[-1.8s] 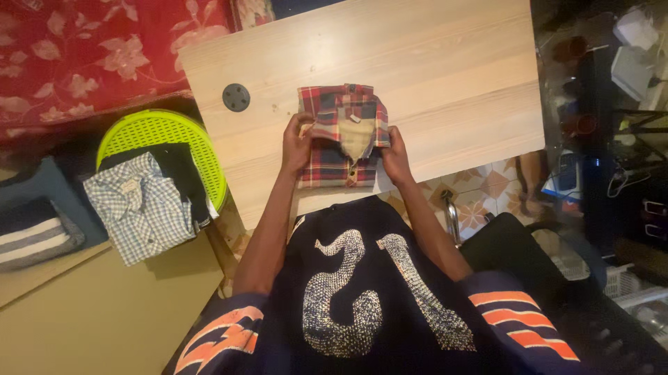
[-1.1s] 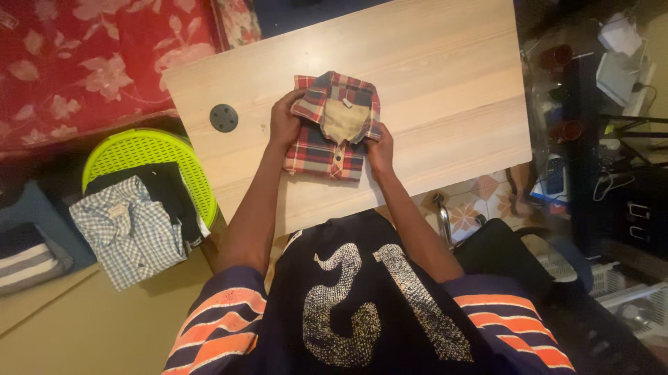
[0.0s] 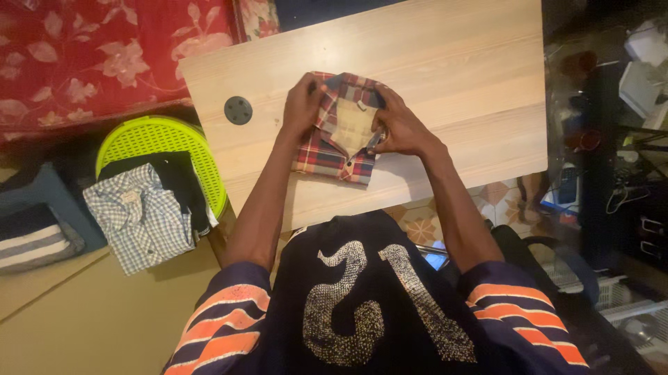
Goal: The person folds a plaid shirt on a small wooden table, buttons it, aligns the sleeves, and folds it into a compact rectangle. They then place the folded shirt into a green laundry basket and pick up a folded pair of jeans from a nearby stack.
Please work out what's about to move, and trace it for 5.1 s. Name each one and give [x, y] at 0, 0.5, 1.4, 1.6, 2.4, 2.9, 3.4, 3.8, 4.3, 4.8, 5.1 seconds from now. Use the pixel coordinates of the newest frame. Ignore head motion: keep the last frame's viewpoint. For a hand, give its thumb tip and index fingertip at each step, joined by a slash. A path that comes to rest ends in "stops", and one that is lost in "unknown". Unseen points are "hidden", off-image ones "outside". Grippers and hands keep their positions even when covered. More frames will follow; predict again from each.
red plaid shirt: [338, 129] [343, 134] [317, 182] [303, 207] [219, 223] [174, 213] [199, 202] [202, 202] [205, 211] [255, 167] [330, 143]
pile of checked shirt and dark clothes: [144, 211] [144, 211] [144, 211] [144, 211] [144, 211] [144, 211] [144, 211] [91, 176] [92, 172] [139, 128] [254, 108]
left hand: [326, 87]/[318, 89] [303, 116]/[294, 114] [278, 205]/[291, 192] [266, 232]/[279, 220] [172, 254]/[179, 239] [132, 238]/[130, 229] [123, 216]/[132, 208] [125, 206]/[139, 196] [121, 205]/[138, 194] [187, 181]/[204, 171] [272, 151]/[290, 144]
right hand: [373, 151]/[378, 128] [402, 137]/[406, 122] [356, 176]/[343, 163] [335, 197]/[317, 183] [246, 230]/[224, 214] [192, 200]/[186, 194] [210, 170]/[211, 174] [194, 164]/[194, 168] [208, 168]/[207, 171] [294, 156]/[292, 158] [368, 139]/[365, 140]

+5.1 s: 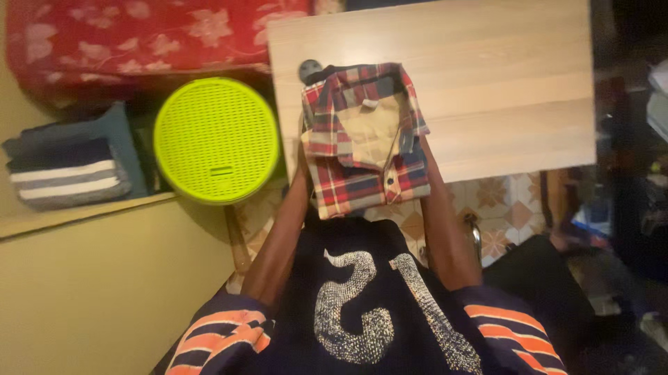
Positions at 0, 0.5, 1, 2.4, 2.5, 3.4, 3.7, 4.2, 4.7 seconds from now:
red plaid shirt: [365, 141] [487, 115] [543, 90] [524, 38] stops
pile of checked shirt and dark clothes: [316, 83] [445, 65] [481, 54] [472, 54] stops
pile of jeans and striped sweater: [73, 161] [73, 161] [73, 161] [73, 161] [73, 161] [73, 161] [73, 161] [99, 151] [86, 145]
left hand: [315, 137]/[332, 133] [418, 104]/[424, 103] [466, 89]/[463, 87] [293, 184]/[292, 180] [284, 186]/[283, 182] [246, 165]/[237, 166] [193, 149]/[171, 153] [129, 125]/[93, 138] [125, 122]/[71, 139]
right hand: [406, 135]/[402, 136] [505, 109]/[502, 111] [539, 78]/[541, 80] [339, 146]/[338, 149] [326, 148]/[325, 151] [254, 120]/[253, 123] [208, 122]/[208, 124] [164, 111]/[158, 107] [139, 99]/[139, 115]

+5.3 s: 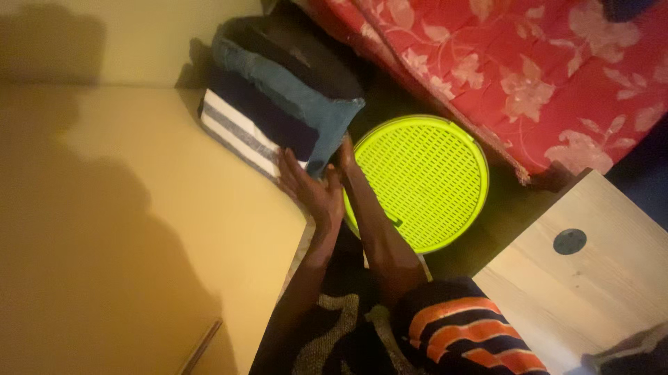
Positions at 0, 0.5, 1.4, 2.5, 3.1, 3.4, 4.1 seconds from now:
pile of jeans and striped sweater: [274, 109] [266, 109] [258, 101] outside outside outside outside
left hand: [333, 161]/[285, 148] [302, 153]/[262, 146] [338, 162]/[297, 144] outside outside outside outside
right hand: [341, 121]/[325, 120] [332, 125]/[309, 127] [337, 143]/[322, 141] [507, 345]/[506, 324] outside/[532, 369] outside/[533, 363] outside

